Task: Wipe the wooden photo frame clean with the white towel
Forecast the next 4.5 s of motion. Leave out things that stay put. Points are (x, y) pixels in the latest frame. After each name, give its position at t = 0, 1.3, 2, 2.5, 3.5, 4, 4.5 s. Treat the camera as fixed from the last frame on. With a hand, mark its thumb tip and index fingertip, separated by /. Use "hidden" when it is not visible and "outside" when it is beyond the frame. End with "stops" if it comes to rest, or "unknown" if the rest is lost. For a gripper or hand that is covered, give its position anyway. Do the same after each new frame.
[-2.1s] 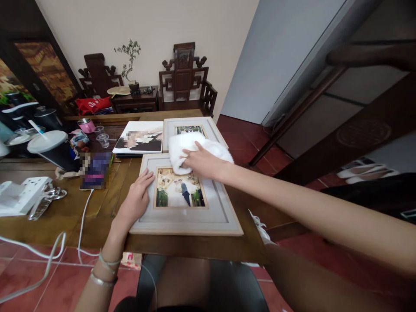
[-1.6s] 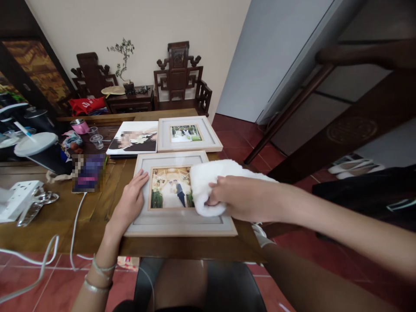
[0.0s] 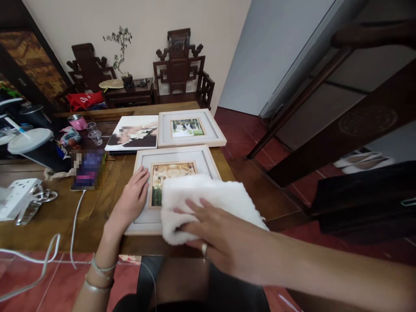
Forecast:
white towel: (205, 206) (191, 170) (190, 213) (170, 161) (228, 196) (228, 153) (230, 179)
left hand: (148, 184)/(153, 173) (148, 184)/(152, 173) (148, 183)/(151, 172) (142, 180)/(142, 163) (142, 188)/(153, 174) stops
right hand: (197, 237)/(177, 235) (190, 191)/(165, 185) (190, 237)/(159, 239) (159, 188)/(149, 184) (221, 242)/(197, 228) (225, 173)/(207, 173) (234, 199)/(214, 206)

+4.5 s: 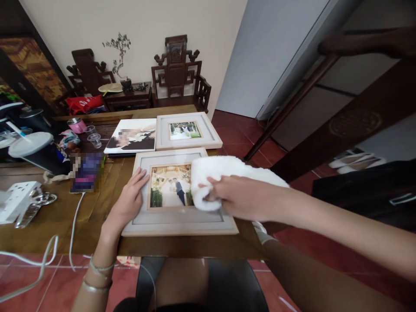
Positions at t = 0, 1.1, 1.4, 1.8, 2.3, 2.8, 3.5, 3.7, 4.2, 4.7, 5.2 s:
white towel: (224, 180) (157, 153) (172, 150) (215, 161) (206, 151) (218, 213) (201, 189) (199, 213) (186, 165) (181, 172) (177, 194)
left hand: (140, 190)/(152, 176) (139, 189)/(152, 177) (138, 190)/(151, 178) (138, 189)/(151, 176) (139, 189)/(149, 174) (140, 188)/(150, 174) (139, 188)/(150, 173) (140, 187)/(150, 174) (141, 186)/(149, 174) (143, 182)/(146, 171) (142, 181)/(142, 167)
right hand: (228, 199)/(209, 206) (153, 167)/(141, 169) (173, 168)/(162, 169) (222, 181)/(206, 186) (209, 172)/(191, 168) (215, 250)/(192, 242) (199, 222)/(178, 211) (199, 249)/(168, 241) (184, 189)/(164, 182) (174, 192)/(154, 185) (170, 228)/(152, 218)

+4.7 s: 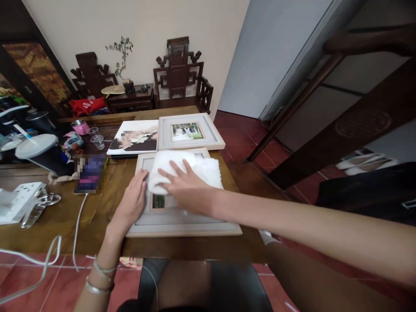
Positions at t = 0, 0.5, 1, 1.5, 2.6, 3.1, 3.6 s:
white towel: (183, 173) (179, 196) (187, 210) (239, 189) (172, 157) (172, 182) (207, 189)
left hand: (146, 183)/(149, 172) (144, 183)/(145, 169) (145, 187)/(151, 175) (141, 191)/(151, 176) (150, 186)/(143, 162) (150, 194)/(147, 166) (147, 190)/(154, 177)
right hand: (177, 194)/(157, 186) (173, 230)/(154, 220) (183, 253)/(162, 238) (233, 212)/(220, 221) (159, 179)/(148, 172) (157, 213)/(146, 205) (204, 212)/(187, 219)

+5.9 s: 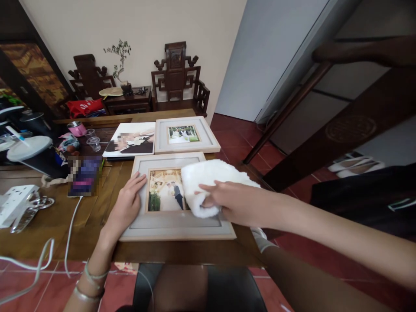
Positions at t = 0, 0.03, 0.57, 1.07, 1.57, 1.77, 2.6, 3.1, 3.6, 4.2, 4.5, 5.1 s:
white towel: (213, 185) (212, 180) (219, 203) (176, 161) (205, 154) (213, 178) (219, 204) (201, 168) (201, 215) (221, 195) (174, 154) (211, 167)
left hand: (137, 191)/(149, 179) (137, 191)/(149, 179) (146, 190)/(148, 177) stops
right hand: (228, 204)/(203, 211) (228, 201)/(201, 207) (230, 228)/(204, 230) (171, 176)/(158, 176) (211, 170)/(194, 177) (220, 201)/(197, 202) (219, 242)/(200, 229) (204, 190)/(186, 184) (196, 260)/(176, 239) (236, 211)/(220, 222) (173, 171)/(163, 169) (217, 186)/(204, 191)

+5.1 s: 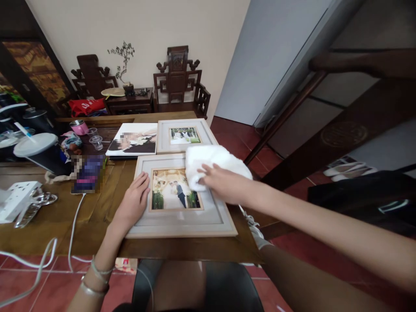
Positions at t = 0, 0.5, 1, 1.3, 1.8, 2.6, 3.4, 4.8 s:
white towel: (213, 166) (204, 174) (201, 204) (199, 189) (203, 205) (194, 223) (192, 184) (201, 208)
right hand: (218, 185)/(206, 189) (208, 186)/(186, 182) (204, 231)/(183, 225) (202, 213)/(175, 201) (200, 236)/(177, 224) (211, 254)/(176, 252) (188, 205)/(165, 192) (191, 237)/(169, 236)

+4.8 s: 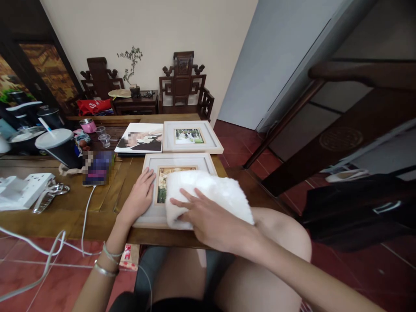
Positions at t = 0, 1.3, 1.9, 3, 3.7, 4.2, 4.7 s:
white towel: (205, 198) (196, 156) (218, 179) (204, 162) (198, 164) (203, 206) (180, 161)
left hand: (153, 184)/(158, 174) (155, 185)/(159, 175) (155, 184)/(159, 175) (155, 183)/(157, 173) (155, 183)/(158, 173) (155, 183)/(157, 173) (155, 178)/(153, 164)
right hand: (196, 223)/(175, 223) (191, 169)/(179, 169) (230, 200)/(202, 196) (199, 182)/(186, 173) (184, 180)/(176, 170) (198, 231)/(177, 230) (163, 183)/(156, 177)

